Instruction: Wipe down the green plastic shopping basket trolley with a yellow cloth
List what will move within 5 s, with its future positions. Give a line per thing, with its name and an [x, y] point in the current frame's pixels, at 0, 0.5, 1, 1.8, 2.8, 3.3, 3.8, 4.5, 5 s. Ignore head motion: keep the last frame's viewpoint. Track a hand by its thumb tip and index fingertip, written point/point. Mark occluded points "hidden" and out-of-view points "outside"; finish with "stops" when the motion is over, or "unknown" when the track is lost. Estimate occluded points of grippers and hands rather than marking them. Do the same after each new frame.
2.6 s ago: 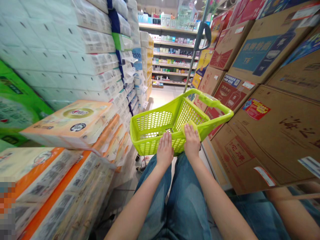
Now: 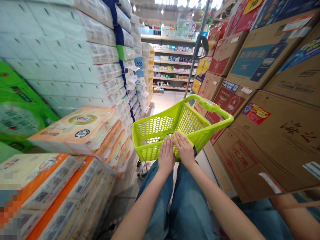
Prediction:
yellow cleaning cloth: [182, 139] [207, 132] [183, 139] [187, 139] [198, 133] [187, 139] [199, 134] [200, 134] [181, 140]
right hand: [177, 145]/[171, 136] [201, 136]/[196, 126] [178, 145]/[172, 135] [183, 144]/[179, 134] [196, 141]/[191, 129] [186, 143]/[179, 134] [197, 140]/[191, 128] [201, 138]/[194, 128] [181, 146]/[175, 134]

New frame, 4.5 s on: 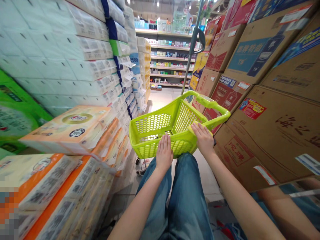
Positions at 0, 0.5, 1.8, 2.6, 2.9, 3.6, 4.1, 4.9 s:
yellow cleaning cloth: [197, 130] [178, 136] [182, 136] [177, 137] [184, 134] [176, 137] [199, 128] [185, 135]
right hand: [198, 134]/[190, 125] [178, 142]/[172, 131] [184, 140]/[175, 131] [175, 141]/[169, 132] [185, 138]/[177, 130] [175, 141]/[170, 132] [201, 133]/[193, 123] [188, 138]/[180, 129]

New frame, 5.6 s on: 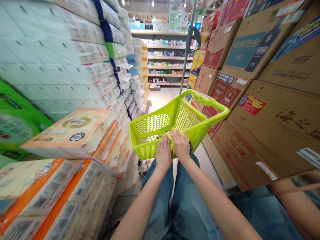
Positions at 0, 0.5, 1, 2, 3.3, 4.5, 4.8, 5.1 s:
yellow cleaning cloth: [175, 136] [201, 124] [198, 125] [192, 132] [218, 123] [216, 124] [215, 123] [200, 128]
left hand: [170, 150]/[168, 137] [170, 150]/[168, 135] [167, 149]/[165, 134] [155, 145]/[154, 133] [191, 142]/[193, 125] stops
right hand: [175, 140]/[168, 132] [206, 127]/[197, 120] [201, 129]/[193, 122] [196, 137]/[188, 128] [219, 129]/[215, 116] [219, 130]/[210, 118] [214, 130]/[210, 119] [202, 136]/[193, 124]

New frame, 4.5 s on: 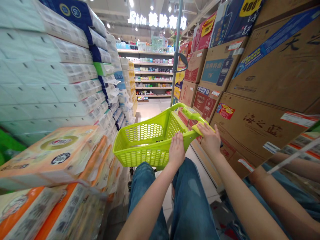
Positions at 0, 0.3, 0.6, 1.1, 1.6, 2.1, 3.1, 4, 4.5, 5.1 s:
yellow cleaning cloth: [201, 130] [200, 130] [188, 135] [195, 133] [205, 128] [189, 135] [202, 128] [199, 129] [203, 128] [193, 133]
right hand: [203, 135]/[195, 125] [200, 136]/[195, 126] [191, 142]/[182, 132] [196, 142]/[191, 129] [207, 135]/[204, 122] [195, 143]/[186, 131] [205, 135]/[199, 124] [200, 136]/[195, 124] [205, 135]/[199, 124] [198, 141]/[190, 130]

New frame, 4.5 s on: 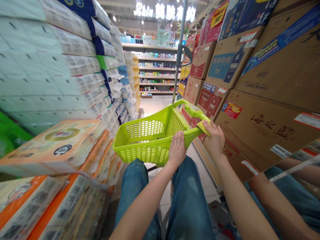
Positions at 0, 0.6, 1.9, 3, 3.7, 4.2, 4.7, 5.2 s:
yellow cleaning cloth: [205, 127] [195, 132] [190, 133] [190, 136] [189, 136] [188, 136] [202, 128] [205, 125]
right hand: [207, 134]/[201, 122] [199, 140]/[191, 128] [196, 142]/[188, 129] [192, 146]/[191, 134] [193, 146]/[190, 135] [191, 146]/[189, 134] [203, 136]/[201, 121] [209, 130]/[202, 121]

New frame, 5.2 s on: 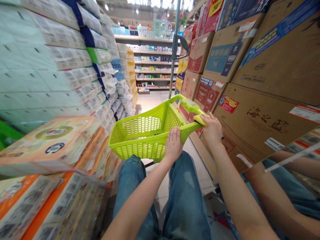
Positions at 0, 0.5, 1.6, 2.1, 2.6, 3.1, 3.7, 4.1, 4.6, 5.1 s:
yellow cleaning cloth: [202, 120] [188, 126] [185, 131] [195, 127] [203, 120] [196, 123] [196, 122] [183, 128] [201, 117] [201, 122]
left hand: [181, 142]/[179, 128] [180, 142]/[179, 128] [180, 142]/[179, 128] [180, 142]/[178, 128] [179, 142]/[179, 128] [179, 141]/[179, 128] [179, 140]/[179, 127] [180, 141]/[178, 128] [179, 141]/[178, 128] [178, 132]/[177, 130]
right hand: [205, 125]/[198, 116] [194, 133]/[185, 122] [188, 139]/[185, 127] [195, 138]/[196, 125] [206, 128]/[205, 114] [199, 130]/[191, 120] [201, 128]/[192, 118] [188, 135]/[179, 125] [206, 121]/[197, 114] [204, 124]/[195, 118]

